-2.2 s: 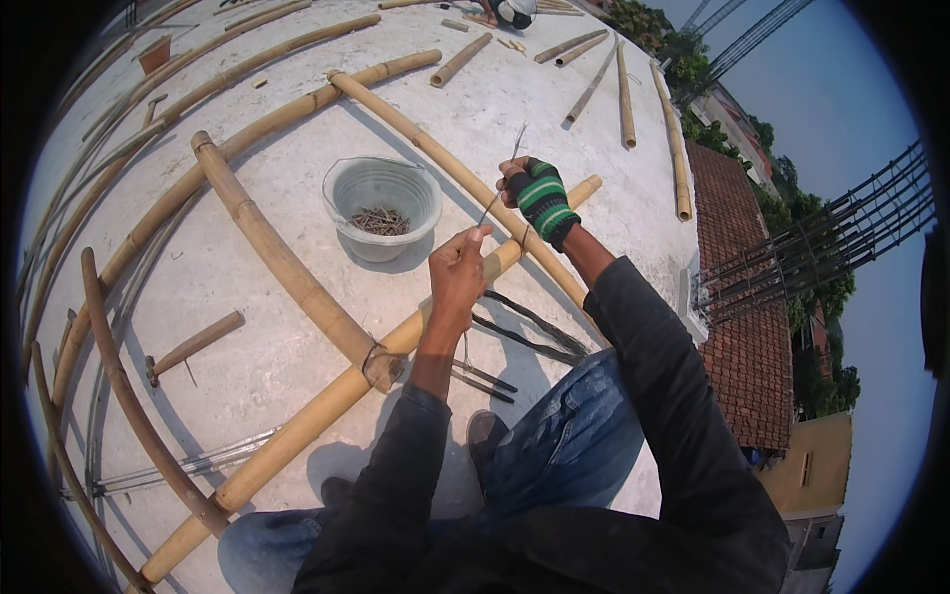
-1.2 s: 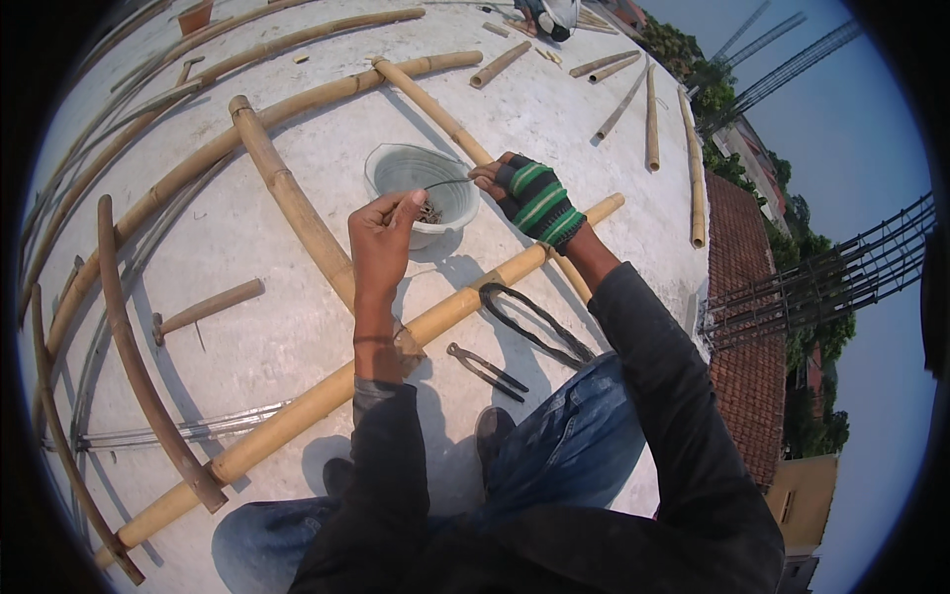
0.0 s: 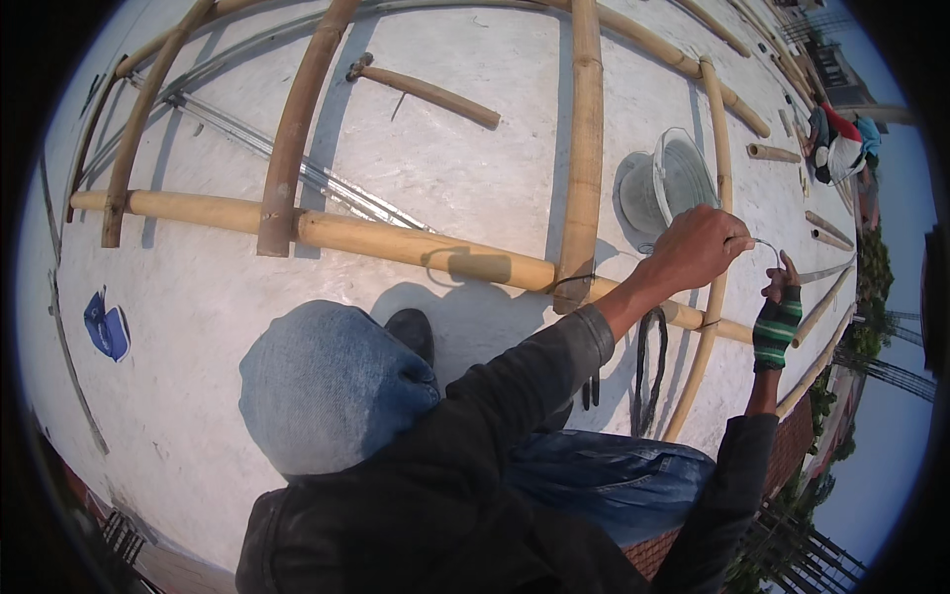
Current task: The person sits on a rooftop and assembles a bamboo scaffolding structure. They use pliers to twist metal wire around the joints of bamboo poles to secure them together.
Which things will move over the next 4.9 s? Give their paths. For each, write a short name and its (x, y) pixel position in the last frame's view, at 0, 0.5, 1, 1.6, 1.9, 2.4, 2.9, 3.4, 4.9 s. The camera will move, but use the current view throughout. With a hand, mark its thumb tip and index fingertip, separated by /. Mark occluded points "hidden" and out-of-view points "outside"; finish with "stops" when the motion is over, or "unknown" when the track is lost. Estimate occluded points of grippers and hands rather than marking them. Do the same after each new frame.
thin metal tie wire: (760, 242) (642, 135) (583, 104) (603, 132) (584, 199) (485, 198) (432, 138) (339, 186) (278, 203)
left hand: (749, 245)/(742, 244) (634, 177)/(618, 127) (448, 162)/(461, 127) (304, 131)/(271, 98) (331, 110)/(306, 106) (353, 112)/(321, 98) (250, 97)/(246, 95) (248, 303)/(232, 256) (262, 194)/(263, 198)
right hand: (776, 277)/(776, 256) (703, 173)/(699, 161) (652, 145)/(646, 135) (649, 206)/(641, 200) (635, 263)/(629, 259) (568, 269)/(567, 262) (525, 163)/(524, 159) (385, 165)/(384, 165) (308, 198)/(317, 191)

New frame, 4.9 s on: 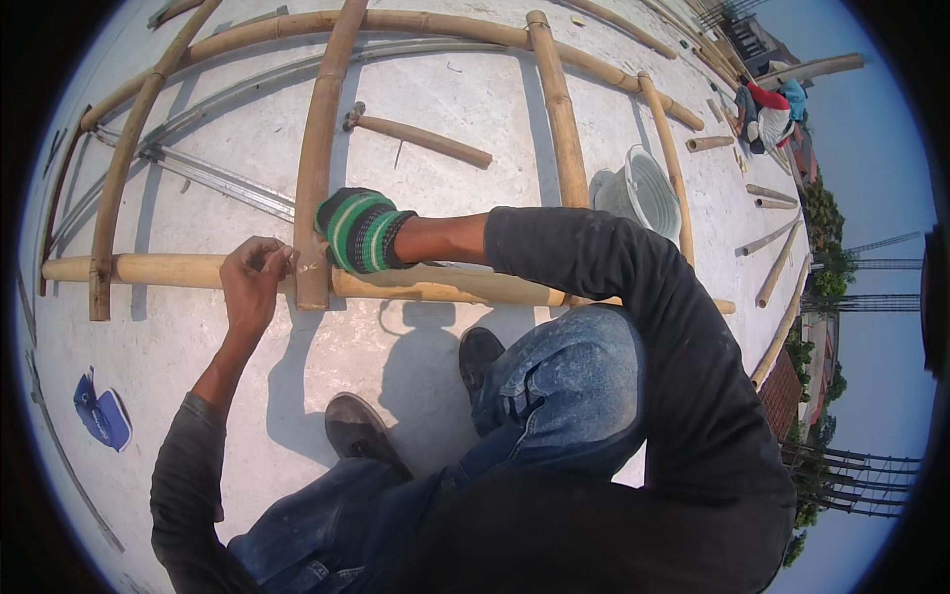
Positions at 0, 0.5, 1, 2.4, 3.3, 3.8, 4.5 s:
left hand: (288, 247)/(286, 252) (304, 256)/(298, 243) (316, 263)/(311, 254) (305, 254)/(305, 256) (300, 263)/(302, 271) (315, 247)/(306, 240) (284, 239)/(285, 241)
right hand: (336, 248)/(343, 240) (317, 259)/(341, 256) (317, 258)/(327, 250) (306, 245)/(326, 231) (342, 262)/(346, 253) (329, 281)/(335, 266) (338, 253)/(327, 250)

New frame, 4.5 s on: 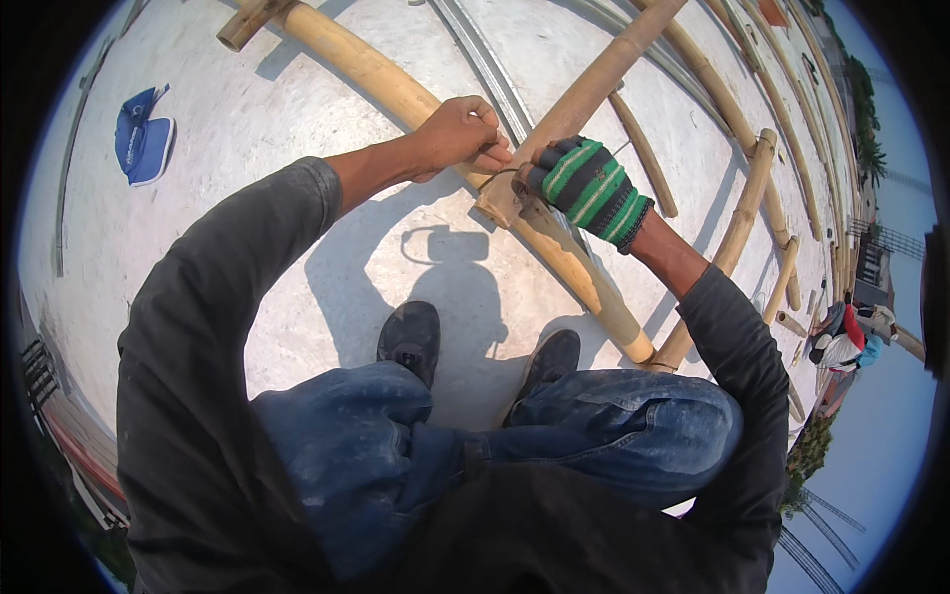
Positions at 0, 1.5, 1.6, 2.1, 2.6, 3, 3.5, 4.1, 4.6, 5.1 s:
metal pincer pliers: hidden (600, 412) (600, 410) (656, 411) (725, 409) (683, 227) (598, 206) (599, 202) (595, 196) (582, 218)
left hand: (505, 133)/(501, 134) (397, 163)/(388, 198) (379, 153)/(369, 192) (401, 124)/(395, 174) (454, 140)/(475, 188) (476, 152)/(498, 180) (486, 160)/(500, 178) stops
right hand: (542, 187)/(534, 177) (590, 422)/(608, 415) (589, 421)/(606, 414) (580, 442)/(589, 433) (703, 439)/(711, 435) (731, 261)/(720, 230) (659, 233)/(634, 190) (659, 220)/(634, 180) (646, 211)/(629, 168) (629, 247)/(626, 225)

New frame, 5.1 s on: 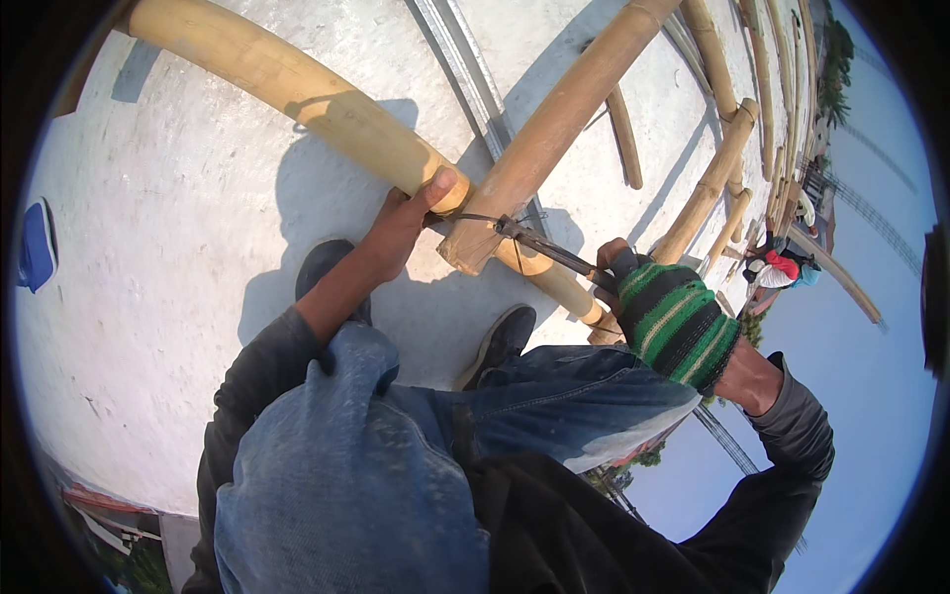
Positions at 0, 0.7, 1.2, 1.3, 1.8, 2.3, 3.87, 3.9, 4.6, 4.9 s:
metal pincer pliers: (561, 255) (582, 255) (587, 256) (592, 255) (578, 224) (573, 224) (547, 259) (549, 253) (533, 228) (533, 227)
left hand: (446, 172)/(456, 174) (449, 233)/(417, 225) (540, 226)/(541, 216) (558, 227)/(556, 214) (453, 175)/(443, 146) (487, 302)/(473, 216) (631, 333)/(696, 312) (631, 327)/(697, 310) (617, 241)/(662, 160) (621, 229)/(653, 152)
right hand: (609, 305)/(607, 270) (638, 308)/(635, 259) (641, 304)/(634, 256) (639, 298)/(633, 246) (625, 226)/(633, 200) (623, 217)/(630, 191) (630, 307)/(603, 325) (629, 309)/(603, 326) (643, 250)/(663, 230) (644, 232)/(661, 212)

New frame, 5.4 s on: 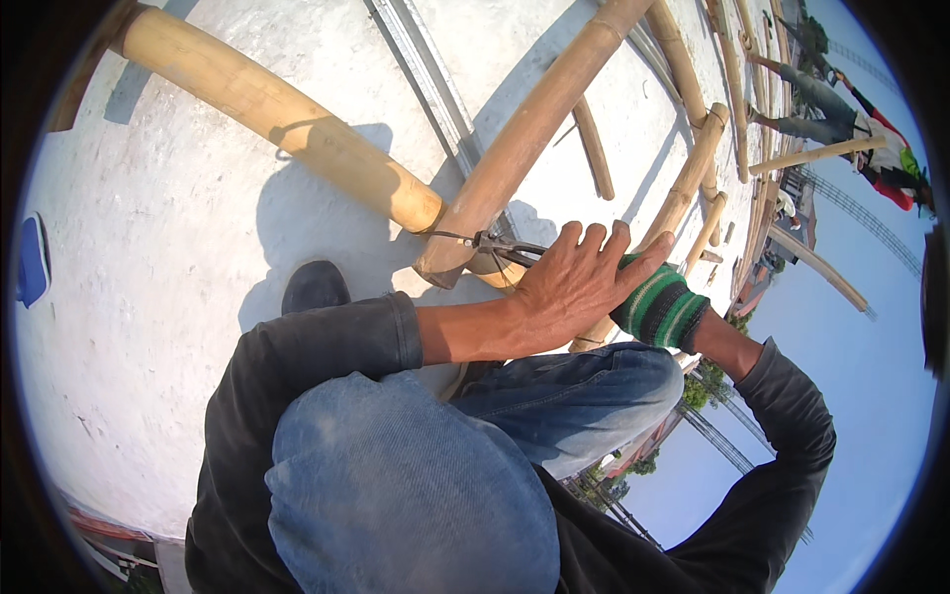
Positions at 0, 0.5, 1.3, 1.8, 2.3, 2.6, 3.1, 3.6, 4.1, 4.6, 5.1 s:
metal pincer pliers: (522, 252) (510, 254) (520, 249) (518, 248) (518, 247) (520, 251) (515, 251) (514, 251) (511, 249) (575, 254) (608, 235)
left hand: (595, 274)/(661, 235) (587, 292)/(617, 253) (611, 273)/(651, 225) (613, 246)/(636, 203) (602, 255)/(629, 214) (595, 273)/(628, 233) (594, 267)/(616, 228) (593, 268)/(614, 231) (592, 273)/(599, 253) (552, 311)/(593, 277) (480, 244)/(490, 226)
right hand: (607, 310)/(615, 303) (588, 341)/(608, 331) (616, 293)/(629, 270) (621, 266)/(636, 250) (622, 278)/(631, 268) (613, 299)/(620, 292) (614, 289)/(623, 281) (611, 288)/(618, 284) (602, 297)/(606, 287) (610, 283)/(597, 264) (630, 277)/(624, 263)

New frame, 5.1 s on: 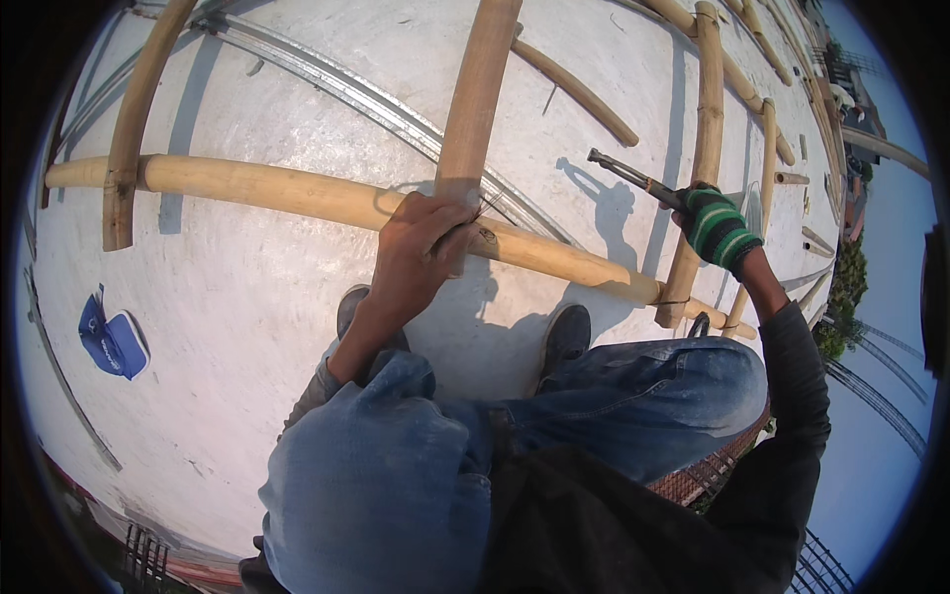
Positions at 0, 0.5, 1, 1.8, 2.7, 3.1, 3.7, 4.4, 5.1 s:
metal pincer pliers: (641, 180) (590, 192) (581, 188) (591, 208) stops
wooden-handled hammer: (576, 89) (576, 89) (576, 89) (558, 74) (549, 252) (510, 246) (618, 145) (618, 170) (618, 170)
left hand: (472, 229)/(472, 209) (470, 211)/(462, 204) (472, 245)/(462, 220) (469, 224)/(450, 190) (449, 264)/(412, 224) (449, 271)/(409, 224) (456, 262)/(452, 214) (421, 247)/(427, 207) (440, 248)/(447, 207)
right hand: (682, 217)/(671, 204) (600, 228)/(606, 211) (579, 207)/(581, 199) (577, 117)/(585, 102) (545, 291)/(558, 269) (532, 292)/(546, 267) (622, 187)/(636, 173) (726, 244)/(732, 241) (716, 285)/(731, 283)

